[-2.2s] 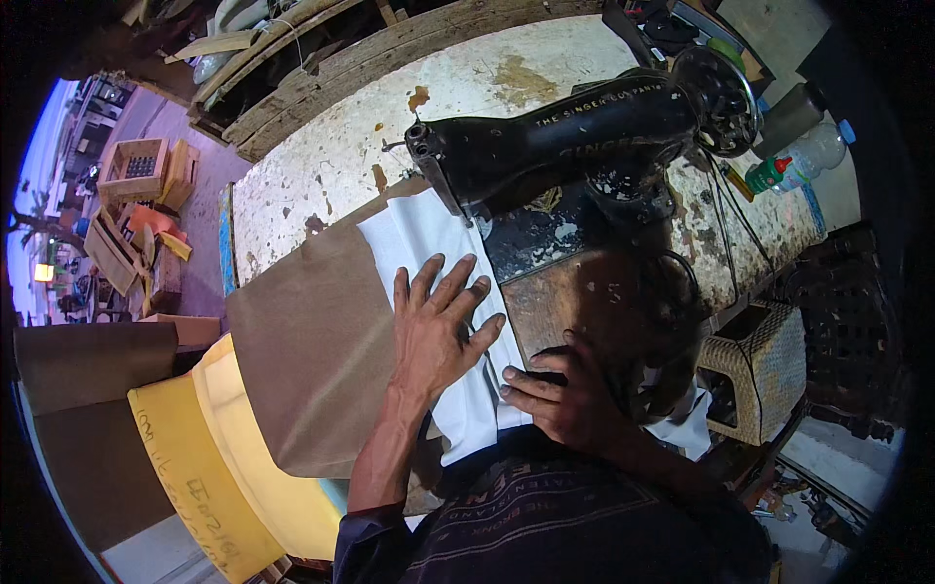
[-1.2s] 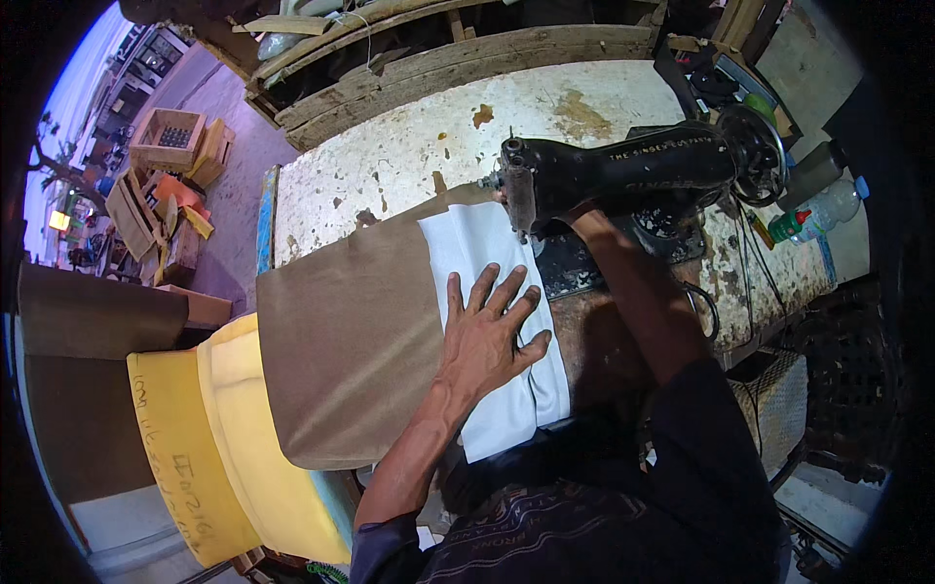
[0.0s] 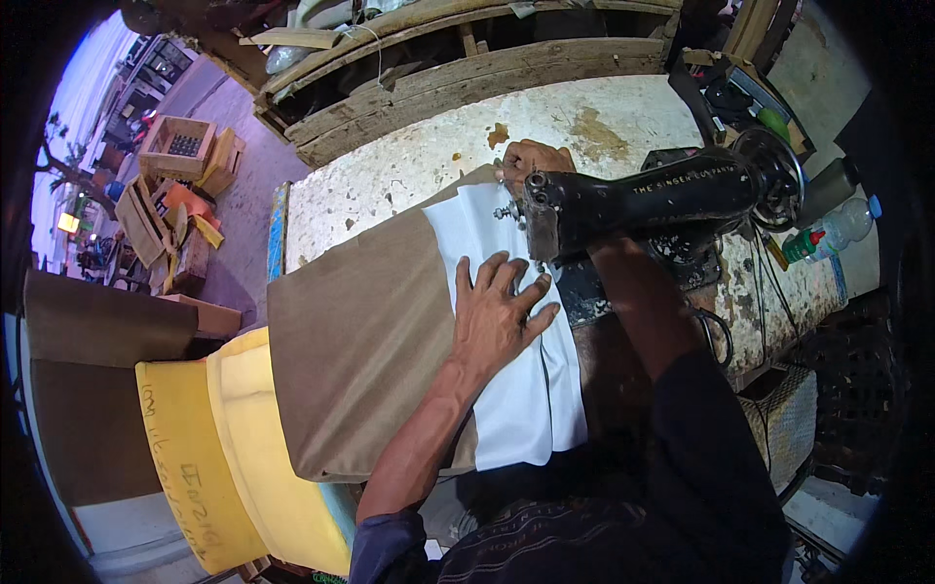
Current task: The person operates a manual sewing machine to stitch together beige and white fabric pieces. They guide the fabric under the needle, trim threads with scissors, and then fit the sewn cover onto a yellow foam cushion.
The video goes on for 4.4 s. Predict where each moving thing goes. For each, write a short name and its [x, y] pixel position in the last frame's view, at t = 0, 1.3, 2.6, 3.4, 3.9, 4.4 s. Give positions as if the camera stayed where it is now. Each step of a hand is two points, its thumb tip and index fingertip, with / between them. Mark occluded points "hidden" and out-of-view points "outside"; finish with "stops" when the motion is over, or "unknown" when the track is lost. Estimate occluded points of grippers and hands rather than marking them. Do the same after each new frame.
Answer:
beige and white fabric cover: [421, 324] [445, 415] [436, 342] [449, 351] [423, 338] [429, 330]
left hand: [551, 311]/[544, 281] [267, 472]/[262, 460] [553, 354]/[557, 326] [564, 382]/[549, 329] [572, 379]/[556, 329] [568, 370]/[561, 316]
right hand: [499, 184]/[506, 170] [535, 498]/[503, 473] [589, 453]/[567, 443] [604, 461]/[585, 454] [496, 207]/[504, 185] [509, 210]/[513, 186]

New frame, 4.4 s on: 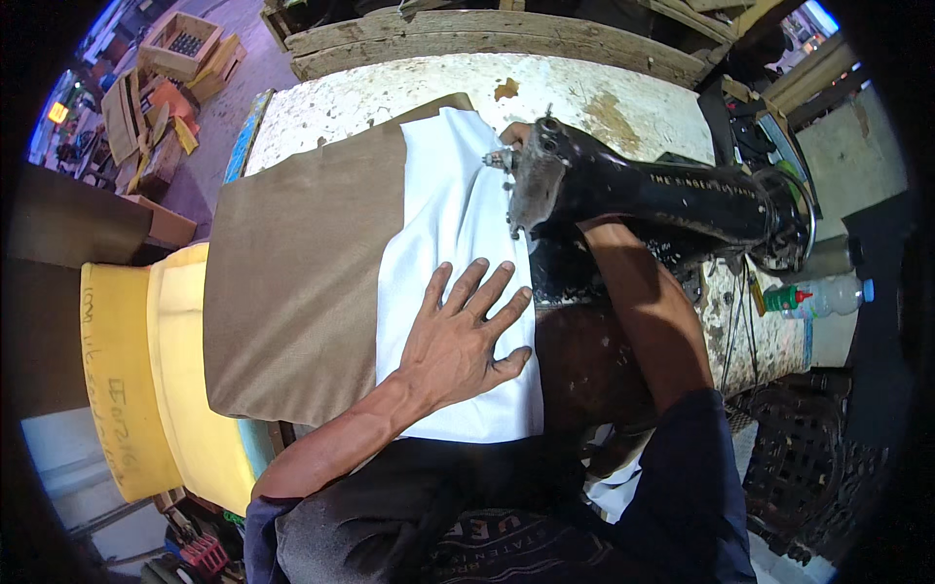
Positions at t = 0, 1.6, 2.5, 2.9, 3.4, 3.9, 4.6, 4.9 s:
beige and white fabric cover: [377, 274] [356, 267] [337, 274] [319, 280] [329, 309] [372, 285] [381, 269] [388, 269]
left hand: [518, 353]/[524, 294] [415, 399]/[426, 383] [374, 419]/[373, 413] [352, 428]/[353, 421] [111, 267]/[91, 171] [411, 481]/[442, 450] [509, 326]/[509, 279] [508, 337]/[501, 278]
right hand: [495, 170]/[506, 147] [551, 449]/[549, 435] [435, 475]/[418, 438] [420, 400]/[400, 367] [417, 454]/[398, 441] [522, 344]/[500, 315] [518, 424]/[514, 407] [517, 430]/[513, 412]

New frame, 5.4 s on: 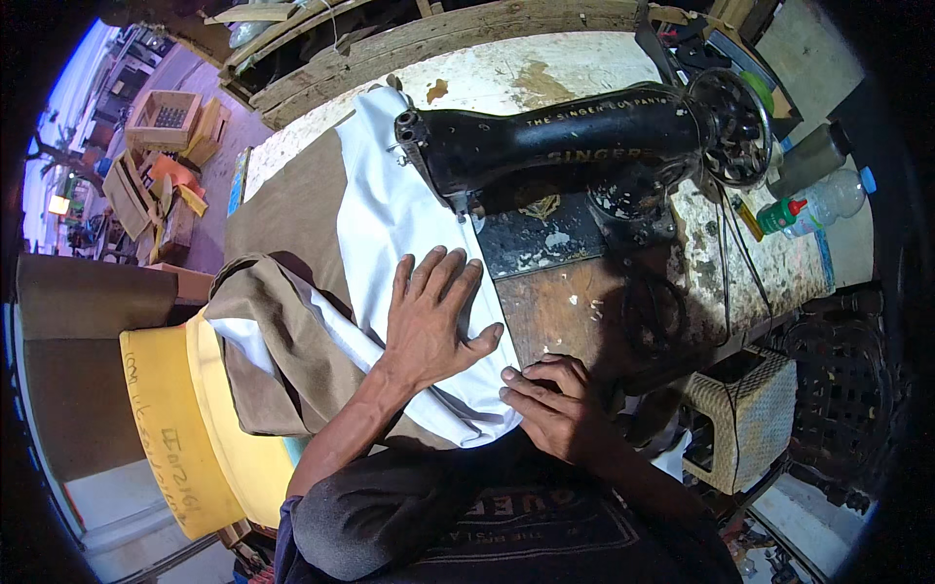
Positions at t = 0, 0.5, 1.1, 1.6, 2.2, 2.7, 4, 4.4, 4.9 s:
beige and white fabric cover: [355, 277] [352, 280] [350, 277] [345, 271] [350, 251] [352, 256] [352, 258] [349, 257] [347, 266]
left hand: [492, 331]/[471, 263] [502, 334]/[479, 267] [497, 315]/[479, 245] [489, 284]/[481, 248] [457, 289]/[456, 258] [399, 353]/[386, 323] [474, 329]/[484, 292] [479, 335]/[494, 293] [476, 332]/[494, 287]
right hand: [526, 412]/[507, 395] [464, 153]/[467, 135] [447, 154]/[448, 141] [439, 117]/[449, 105] [466, 149]/[465, 129] [503, 401]/[496, 378] [511, 368]/[500, 349] [501, 203]/[501, 186] [447, 165]/[456, 154]

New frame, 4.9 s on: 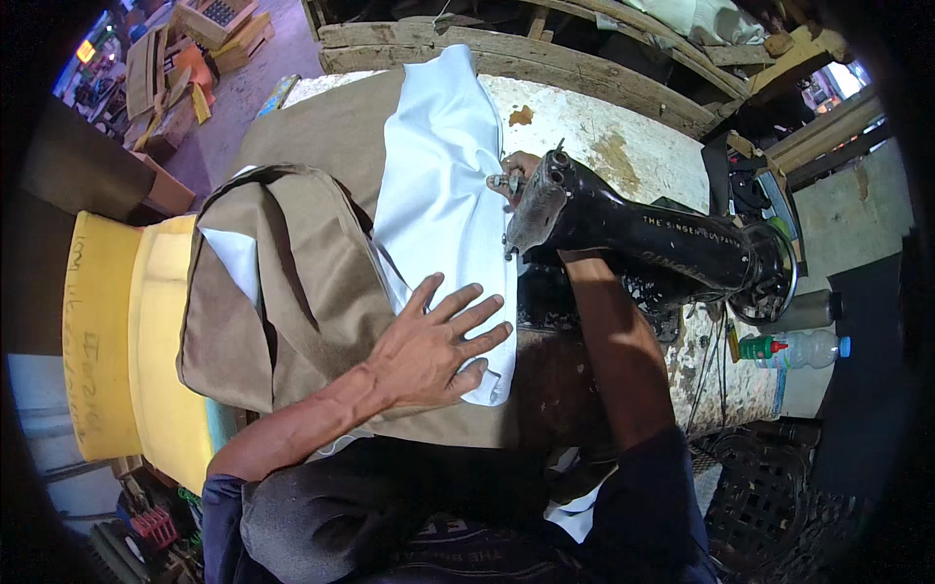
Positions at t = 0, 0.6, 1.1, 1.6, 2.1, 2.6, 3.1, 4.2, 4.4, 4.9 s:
beige and white fabric cover: [358, 248] [355, 239] [358, 236] [360, 233] [367, 237] [379, 234] [379, 237] [365, 228] [362, 229] [348, 223]
left hand: [474, 365]/[506, 328] [482, 326]/[504, 294] [486, 303]/[509, 272] [432, 288]/[450, 264] [503, 384]/[474, 368] [460, 359]/[471, 319] [461, 361]/[491, 315] [452, 370]/[499, 317] [454, 363]/[502, 309] [462, 335]/[506, 284]
right hand: [493, 189]/[504, 181] [494, 156]/[513, 152] [501, 137]/[517, 131] [559, 282]/[560, 265] [512, 320]/[501, 293] [510, 370]/[506, 349] [501, 372]/[497, 352] [499, 377]/[496, 355] [503, 371]/[499, 345] [510, 348]/[503, 316]

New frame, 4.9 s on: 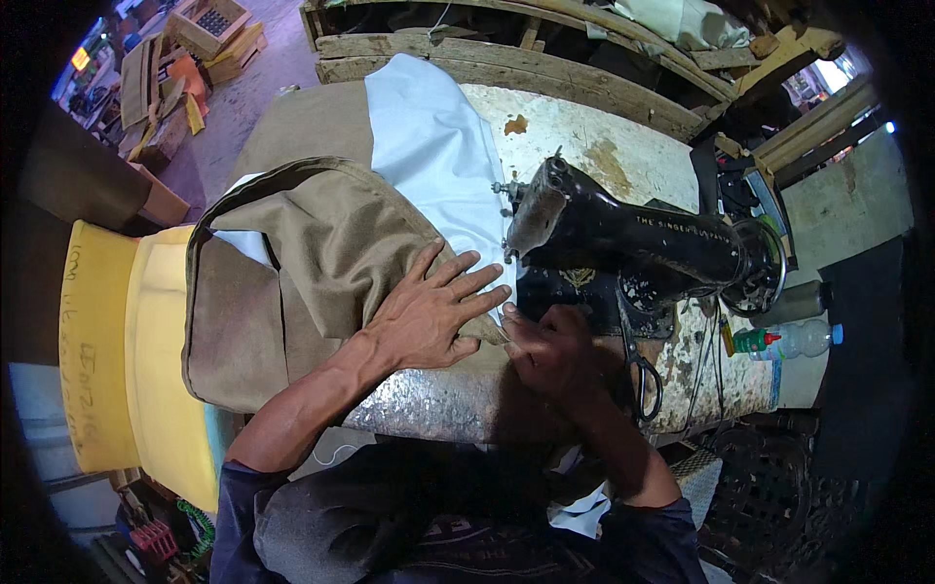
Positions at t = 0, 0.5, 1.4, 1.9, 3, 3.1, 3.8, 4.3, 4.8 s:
left hand: [464, 338]/[506, 287] [472, 318]/[501, 275] [476, 317]/[471, 293] [459, 330]/[492, 285] [464, 306]/[492, 260] [465, 303]/[492, 258] [473, 290]/[482, 270] [486, 289]/[488, 279] [465, 292]/[484, 281]
right hand: [512, 350]/[504, 318] [521, 318]/[506, 294] [510, 315]/[510, 285] [502, 336]/[503, 321] [514, 313]/[507, 293] [515, 311]/[507, 292] [528, 284]/[525, 260] [516, 283]/[516, 274] [514, 305]/[512, 284]

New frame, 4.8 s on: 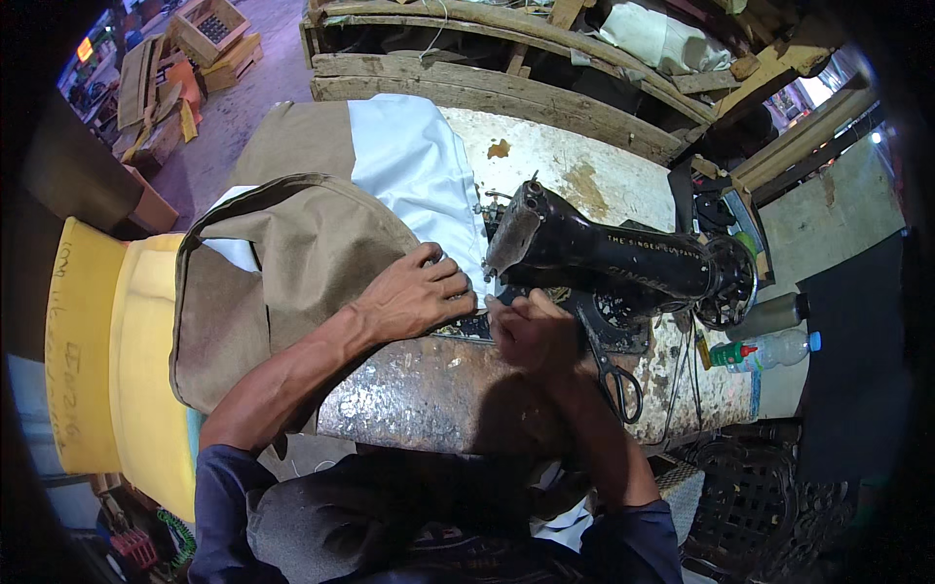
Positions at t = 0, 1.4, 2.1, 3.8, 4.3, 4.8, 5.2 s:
beige and white fabric cover: [327, 237] [328, 234] [326, 239] [323, 255] [321, 251] [322, 250] [328, 247]
left hand: [445, 309]/[464, 299] [440, 310]/[473, 300] [447, 305]/[472, 287] [446, 303]/[458, 285] [456, 346]/[468, 301] [457, 364]/[461, 322] [452, 362]/[454, 335]
right hand: [493, 323]/[490, 302] [507, 329]/[488, 303] [510, 313]/[497, 287] [485, 299]/[491, 285] [488, 278]/[500, 288] [477, 287]/[486, 304] [468, 316]/[481, 311]

